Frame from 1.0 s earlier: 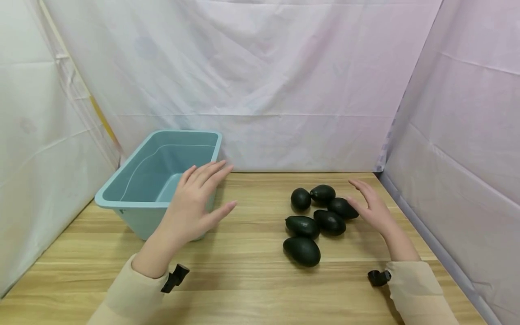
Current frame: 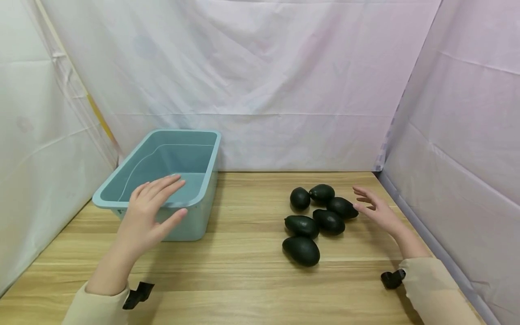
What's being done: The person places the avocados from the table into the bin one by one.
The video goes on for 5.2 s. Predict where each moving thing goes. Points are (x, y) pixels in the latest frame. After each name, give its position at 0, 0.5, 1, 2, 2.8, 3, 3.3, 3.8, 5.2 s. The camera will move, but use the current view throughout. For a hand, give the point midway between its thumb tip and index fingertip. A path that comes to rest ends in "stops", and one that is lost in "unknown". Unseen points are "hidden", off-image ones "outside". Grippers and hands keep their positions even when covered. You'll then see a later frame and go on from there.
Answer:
left hand: (184, 198) (174, 205) (167, 207) (162, 206) (157, 207) stops
right hand: (357, 197) (355, 201) (352, 203) stops

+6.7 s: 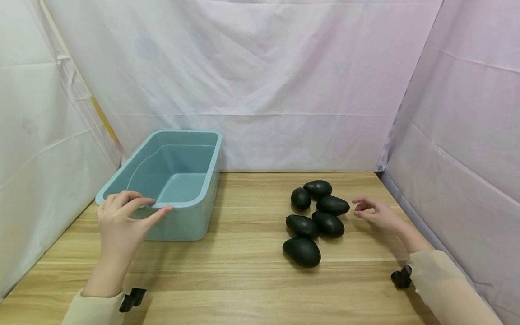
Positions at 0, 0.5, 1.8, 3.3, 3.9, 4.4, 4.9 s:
dark green avocado: (333, 205) (339, 211) (341, 209) (352, 199) (347, 191) (336, 187) (326, 184)
right hand: (356, 209) (345, 207) (341, 209) (355, 199) (350, 190) (339, 185) (331, 182)

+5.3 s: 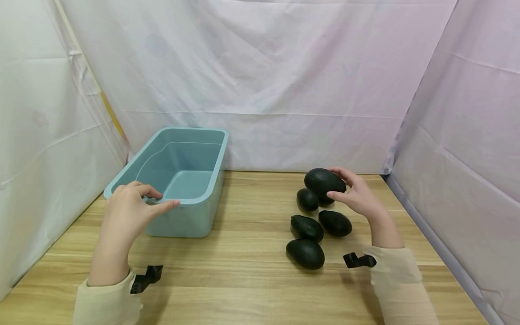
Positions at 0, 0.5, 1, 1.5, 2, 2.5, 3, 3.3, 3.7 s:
dark green avocado: (324, 183) (312, 181) (299, 176) (290, 174) (283, 172) (275, 172) (266, 172) (261, 171) (255, 173)
right hand: (328, 181) (315, 179) (302, 175) (292, 172) (285, 171) (277, 170) (267, 170) (262, 170) (256, 171)

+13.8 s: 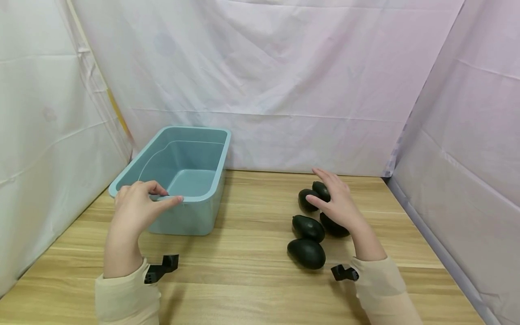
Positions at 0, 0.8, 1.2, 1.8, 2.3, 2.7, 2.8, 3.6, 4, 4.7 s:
right hand: (311, 183) (338, 183) (343, 189) (342, 201) (341, 208) (341, 212) (341, 213) (340, 218) stops

